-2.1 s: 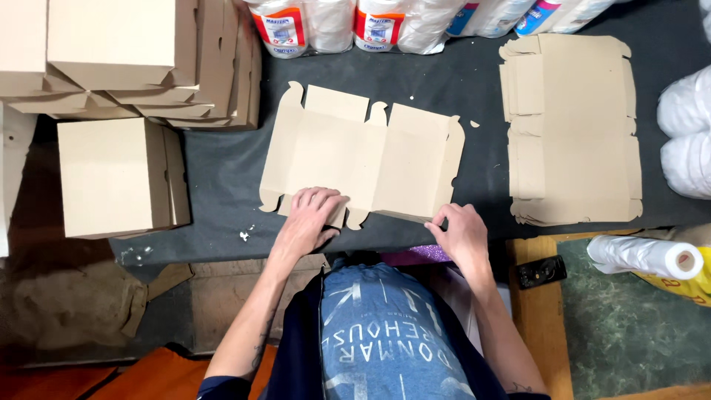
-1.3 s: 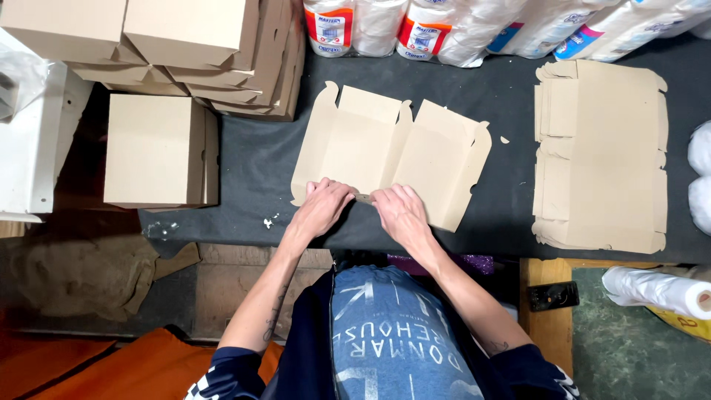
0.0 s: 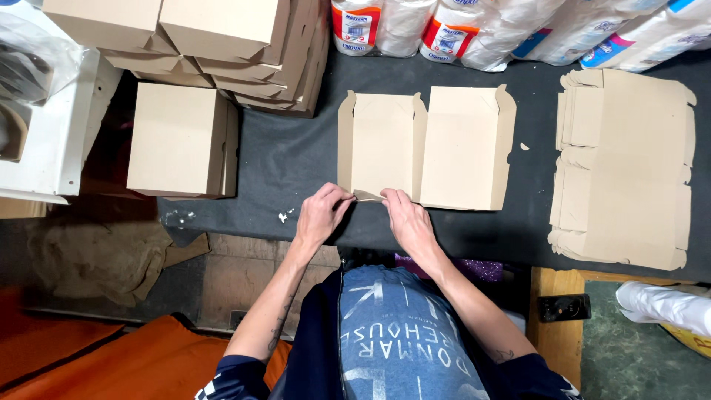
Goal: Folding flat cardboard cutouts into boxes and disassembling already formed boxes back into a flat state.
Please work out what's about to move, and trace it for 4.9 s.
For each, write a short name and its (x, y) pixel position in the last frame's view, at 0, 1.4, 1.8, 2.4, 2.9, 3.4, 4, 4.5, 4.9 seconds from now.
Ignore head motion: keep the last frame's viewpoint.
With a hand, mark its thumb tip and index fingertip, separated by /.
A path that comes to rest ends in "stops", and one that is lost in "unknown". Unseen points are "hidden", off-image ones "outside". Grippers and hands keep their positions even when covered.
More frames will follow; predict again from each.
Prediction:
brown cardboard box cutout: (424, 149) (407, 146) (410, 141) (412, 139) (410, 139) (418, 143) (437, 169) (417, 166) (416, 162)
left hand: (350, 199)/(350, 199) (391, 225)/(398, 206) (421, 202)/(412, 202) (405, 211)/(411, 201) (394, 196)/(390, 193) (408, 191)/(410, 191) (381, 243)/(396, 196) (339, 217)/(343, 210) (343, 203)/(347, 202)
right hand: (382, 202)/(381, 196) (436, 250)/(441, 240) (445, 228)/(444, 223) (445, 218)/(449, 208) (431, 208)/(437, 209) (427, 209)/(434, 212) (467, 223)/(469, 221) (383, 231)/(383, 223) (397, 213)/(380, 205)

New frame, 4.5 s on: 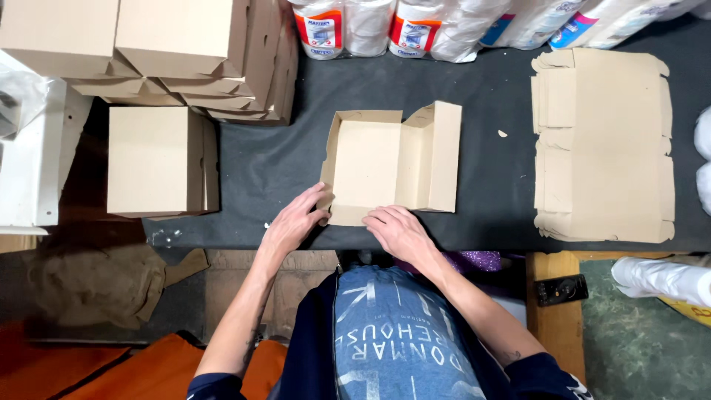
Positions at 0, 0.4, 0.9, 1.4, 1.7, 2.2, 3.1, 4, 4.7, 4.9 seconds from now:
brown cardboard box cutout: (394, 163) (392, 160) (397, 160) (390, 161) (370, 157) (365, 156) (362, 178) (370, 208) (365, 200) (368, 198)
left hand: (323, 221)/(325, 215) (324, 208)/(328, 206) (337, 208)/(338, 209) (333, 198)/(325, 182) (328, 198)/(328, 181) (330, 200)/(329, 183) (331, 198)/(322, 172) (329, 168)/(334, 158) (332, 208)/(326, 184) (332, 212)/(330, 191)
right hand: (366, 232)/(366, 223) (378, 213)/(360, 206) (380, 212)/(361, 206) (431, 201)/(450, 173) (349, 207)/(350, 178) (334, 199)/(329, 168) (333, 148)/(343, 115) (348, 172)/(355, 161) (339, 260)/(332, 229) (349, 251)/(343, 236)

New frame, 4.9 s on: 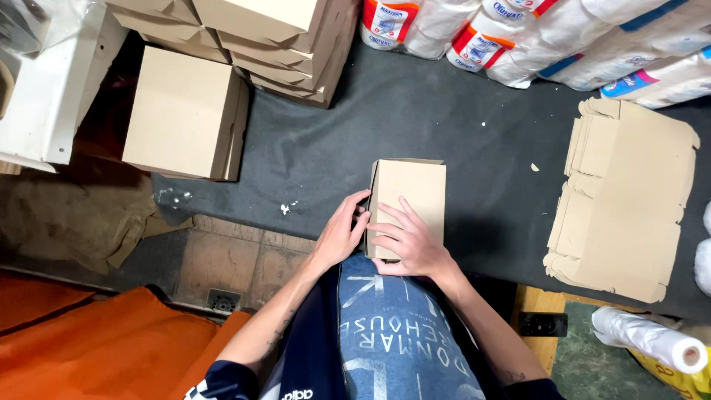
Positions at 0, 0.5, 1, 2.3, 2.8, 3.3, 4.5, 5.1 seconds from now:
brown cardboard box cutout: (407, 209) (409, 207) (411, 208) (390, 202) (164, 114) hidden hidden (167, 114)
brown cardboard box cutout: (623, 198) (623, 198) (623, 198) (623, 198) (623, 198) (620, 203) (651, 238) (408, 190)
left hand: (367, 215)/(368, 193) (368, 213)/(374, 194) (370, 216)/(376, 193) (372, 229)/(357, 181) (200, 147)/(208, 136) (322, 173)/(325, 180) (386, 256)/(393, 253) (390, 221)/(398, 203)
right hand: (375, 258)/(374, 242) (381, 257)/(372, 246) (372, 262)/(368, 235) (415, 227)/(440, 195) (422, 241)/(419, 228) (590, 280)/(621, 291) (691, 276)/(702, 295) (487, 264)/(468, 272)

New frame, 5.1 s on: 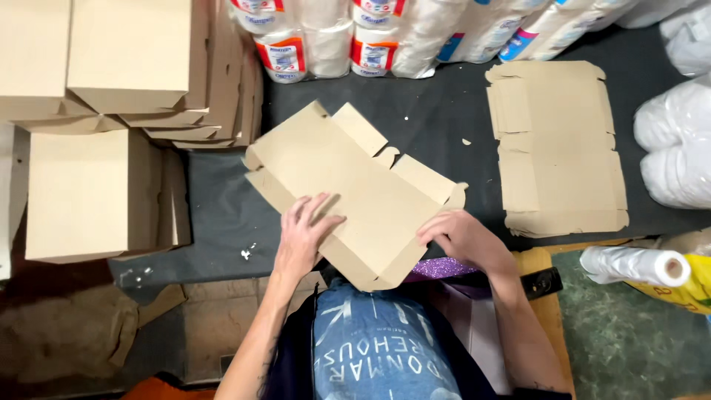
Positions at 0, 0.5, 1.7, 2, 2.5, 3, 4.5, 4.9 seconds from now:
brown cardboard box cutout: (353, 194) (343, 182) (355, 174) (357, 176) (353, 178) (350, 175) (346, 159) (342, 151)
left hand: (334, 226)/(333, 207) (382, 240)/(374, 236) (362, 259)/(372, 216) (320, 226)/(320, 224) (333, 214)/(334, 218) (325, 231)/(324, 207) (279, 234)/(289, 206) (301, 233)/(315, 218)
right hand: (431, 236)/(418, 250) (422, 258)/(421, 251) (417, 239)/(418, 231) (376, 243)/(370, 225) (354, 219)/(352, 214) (348, 219)/(339, 199) (381, 226)/(375, 230) (353, 235)/(338, 218)

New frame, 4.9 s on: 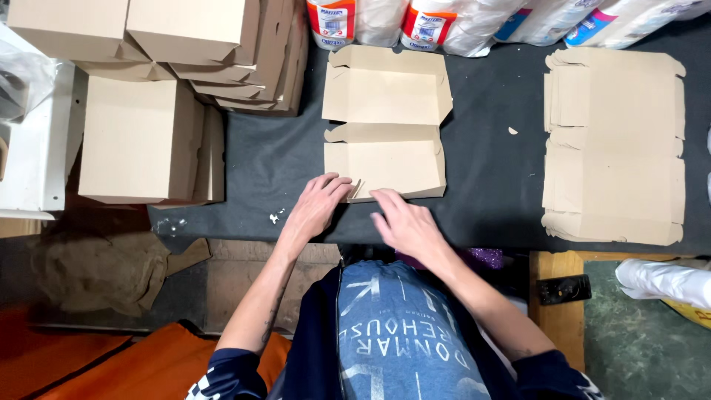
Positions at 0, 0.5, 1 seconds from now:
left hand: (332, 206)/(347, 192) (367, 211)/(365, 206) (374, 197)/(365, 185)
right hand: (385, 214)/(372, 195) (386, 227)/(388, 225) (401, 240)/(408, 238)

